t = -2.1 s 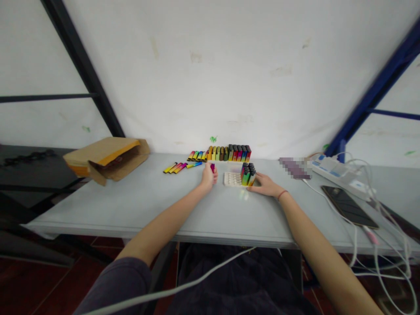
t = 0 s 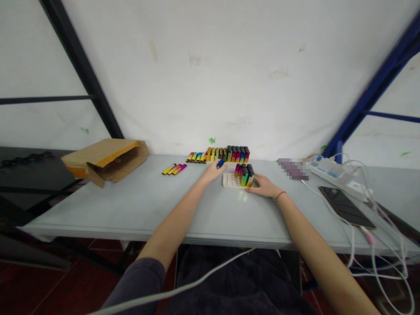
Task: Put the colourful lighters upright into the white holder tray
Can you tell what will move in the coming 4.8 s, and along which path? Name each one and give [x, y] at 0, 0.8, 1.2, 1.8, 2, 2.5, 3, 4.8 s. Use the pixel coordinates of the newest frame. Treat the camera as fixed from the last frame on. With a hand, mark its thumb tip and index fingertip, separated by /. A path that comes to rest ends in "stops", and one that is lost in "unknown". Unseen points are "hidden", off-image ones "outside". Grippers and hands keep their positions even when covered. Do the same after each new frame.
blue and yellow lighter: hidden hidden [213, 165] [215, 165] [222, 163] [234, 170] stops
magenta and yellow lighter: [180, 169] [180, 169] [180, 169] [180, 169] [180, 169] [180, 169] [180, 169] [213, 166]

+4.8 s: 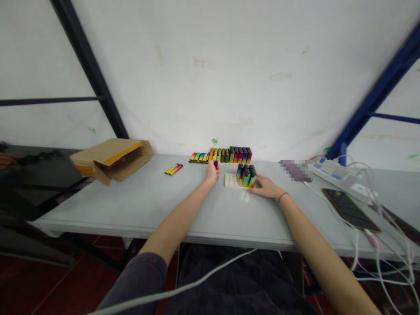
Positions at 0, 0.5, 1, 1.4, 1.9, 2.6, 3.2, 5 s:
magenta and yellow lighter: [216, 166] [224, 169] [232, 172] [239, 174] stops

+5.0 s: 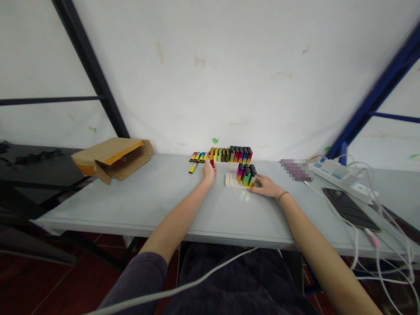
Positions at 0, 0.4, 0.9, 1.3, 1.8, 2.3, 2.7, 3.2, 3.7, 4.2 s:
red and yellow lighter: hidden [214, 164] [214, 166] [217, 165] [239, 173] stops
gold and yellow lighter: [194, 168] [194, 168] [194, 168] [194, 168] [194, 168] [194, 168] [204, 166] [218, 164] stops

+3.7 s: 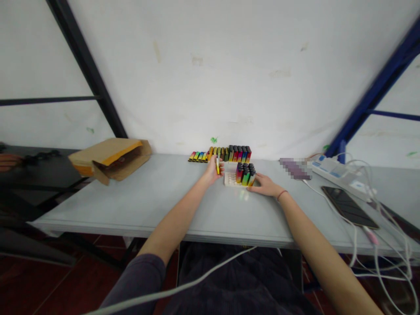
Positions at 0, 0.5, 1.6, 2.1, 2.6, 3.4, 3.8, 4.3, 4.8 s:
gold and yellow lighter: [216, 164] [215, 165] [216, 165] [216, 165] [224, 169] [239, 177] stops

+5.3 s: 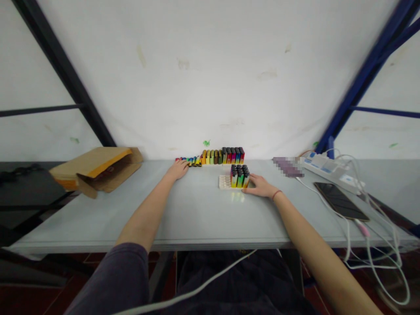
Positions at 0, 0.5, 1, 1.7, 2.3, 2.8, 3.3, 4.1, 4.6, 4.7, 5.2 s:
blue and yellow lighter: hidden hidden [190, 171] [203, 170] [212, 168] [211, 174] [208, 173] [208, 172] [217, 170] [215, 169] [222, 165]
green and yellow lighter: hidden hidden [185, 171] hidden hidden [197, 172] stops
red and yellow lighter: [177, 160] [171, 164] [172, 173] [178, 172] [183, 171] stops
pink and yellow lighter: hidden hidden [177, 171] [183, 171] [188, 172] stops
light blue and yellow lighter: hidden hidden [182, 170] [188, 171] [193, 171] stops
left hand: [188, 166]/[190, 163] [190, 168]/[190, 162] [191, 179]/[192, 173] [208, 173]/[202, 170] [213, 171]/[215, 166] [213, 164]/[213, 168] [210, 164]/[212, 169] [209, 164]/[209, 169] [217, 167]/[216, 168] [220, 167]/[218, 168] [227, 166]/[227, 163]

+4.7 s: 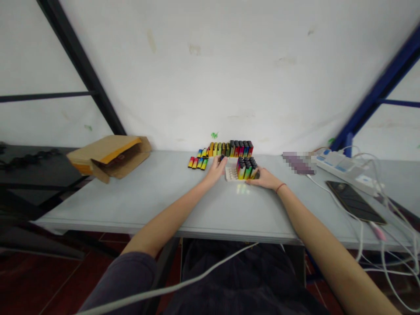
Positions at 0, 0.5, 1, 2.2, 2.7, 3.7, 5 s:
blue and yellow lighter: [222, 161] [230, 157] [234, 161] [235, 165] stops
green and yellow lighter: [204, 164] [204, 164] [204, 164] hidden [216, 160] [212, 161] [233, 165]
left hand: [227, 159]/[225, 160] [235, 159]/[234, 155] [237, 163]/[234, 156] [212, 163]/[213, 163] [218, 163]/[218, 157] [209, 153]/[213, 162] [233, 162]/[233, 158]

